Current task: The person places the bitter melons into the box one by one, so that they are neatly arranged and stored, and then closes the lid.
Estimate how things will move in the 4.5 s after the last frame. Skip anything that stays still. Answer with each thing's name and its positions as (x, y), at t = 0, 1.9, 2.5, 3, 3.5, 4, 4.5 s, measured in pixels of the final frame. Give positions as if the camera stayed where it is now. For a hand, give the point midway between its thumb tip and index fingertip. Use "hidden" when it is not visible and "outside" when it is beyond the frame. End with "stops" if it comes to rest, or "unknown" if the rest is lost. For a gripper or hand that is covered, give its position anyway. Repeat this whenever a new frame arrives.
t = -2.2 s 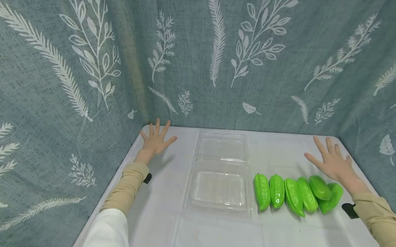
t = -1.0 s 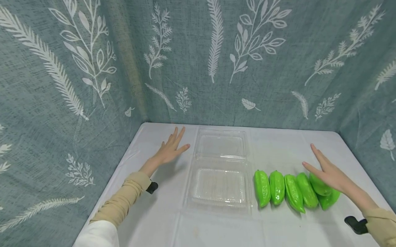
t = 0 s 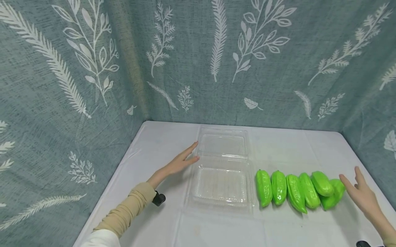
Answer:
green bitter melon: (334, 195) (334, 195) (338, 193) (343, 193) (347, 193) (351, 190) (354, 184)
left hand: (191, 148) (194, 157) stops
right hand: (339, 169) (331, 184) (334, 183) (338, 184) (343, 184) (348, 182) (352, 177)

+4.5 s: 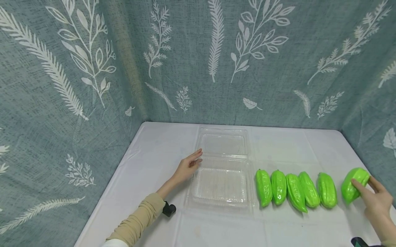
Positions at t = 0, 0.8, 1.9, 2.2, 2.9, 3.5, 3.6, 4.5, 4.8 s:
green bitter melon: (354, 184) (342, 178) (316, 168) (308, 165) (290, 165) (277, 164) (274, 164) (252, 164) (245, 167)
right hand: (352, 176) (339, 170) (312, 160) (304, 157) (285, 154) (272, 153) (270, 153) (247, 154) (240, 157)

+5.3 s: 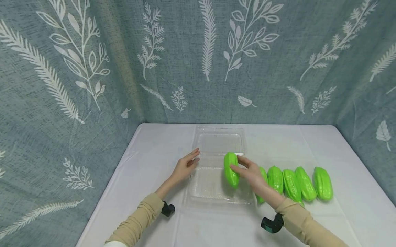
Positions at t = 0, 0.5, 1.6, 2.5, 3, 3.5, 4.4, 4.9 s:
green bitter melon: (231, 169) (221, 175) (206, 180) (202, 179) stops
right hand: (225, 160) (215, 165) (200, 169) (196, 168) (195, 168) (195, 169) (199, 166) (197, 164)

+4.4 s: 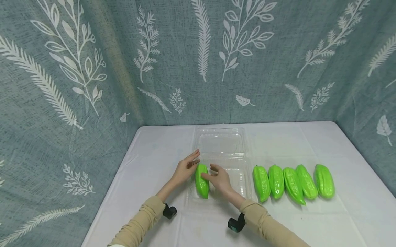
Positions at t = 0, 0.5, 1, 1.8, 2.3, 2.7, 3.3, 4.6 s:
right hand: (199, 168) (197, 166) (198, 164) (209, 159) (216, 157) (224, 156) (232, 154) (262, 151)

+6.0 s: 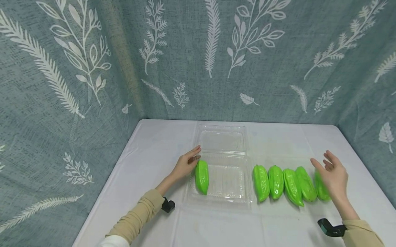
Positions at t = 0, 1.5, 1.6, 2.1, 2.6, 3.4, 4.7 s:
green bitter melon: (322, 184) (322, 184) (322, 184) (324, 185) (326, 184) (326, 182) (332, 172)
right hand: (310, 154) (318, 166) (317, 167) (317, 172) (316, 175) (316, 173) (323, 163)

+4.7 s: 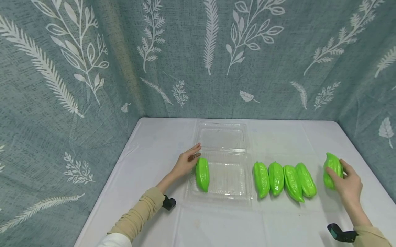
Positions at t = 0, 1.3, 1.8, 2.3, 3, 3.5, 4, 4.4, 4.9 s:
green bitter melon: (333, 172) (306, 162) (295, 159) (285, 157) (273, 155) (261, 156) (249, 158) (240, 162) (231, 167)
right hand: (324, 162) (298, 151) (287, 149) (277, 146) (265, 145) (251, 146) (239, 149) (230, 154) (221, 158)

